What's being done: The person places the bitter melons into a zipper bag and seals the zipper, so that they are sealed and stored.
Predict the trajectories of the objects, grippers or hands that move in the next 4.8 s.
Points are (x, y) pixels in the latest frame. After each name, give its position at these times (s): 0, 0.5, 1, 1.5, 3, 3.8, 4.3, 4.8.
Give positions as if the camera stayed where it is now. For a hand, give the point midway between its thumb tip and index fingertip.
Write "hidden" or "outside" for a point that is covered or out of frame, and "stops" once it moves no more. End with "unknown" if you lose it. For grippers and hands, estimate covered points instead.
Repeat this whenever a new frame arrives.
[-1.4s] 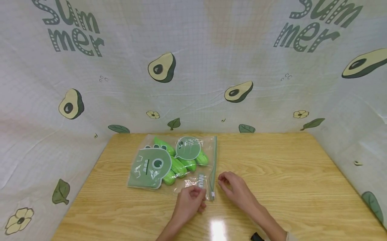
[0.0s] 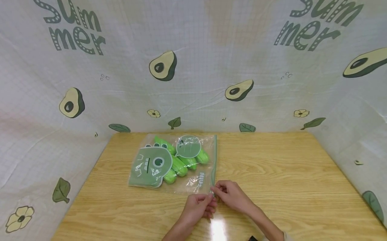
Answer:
right hand: (214, 195) (214, 192) (215, 191) (216, 189) (217, 177) (218, 170) (218, 167) (218, 163)

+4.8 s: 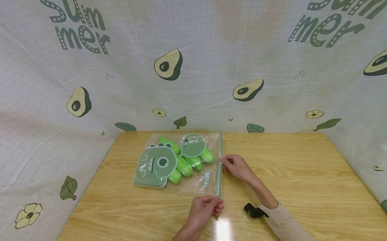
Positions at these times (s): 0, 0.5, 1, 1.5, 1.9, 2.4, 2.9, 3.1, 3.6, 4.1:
right hand: (224, 165) (223, 162) (223, 158) (223, 156) (223, 154) (223, 150) (224, 147) (223, 146) (224, 143) unknown

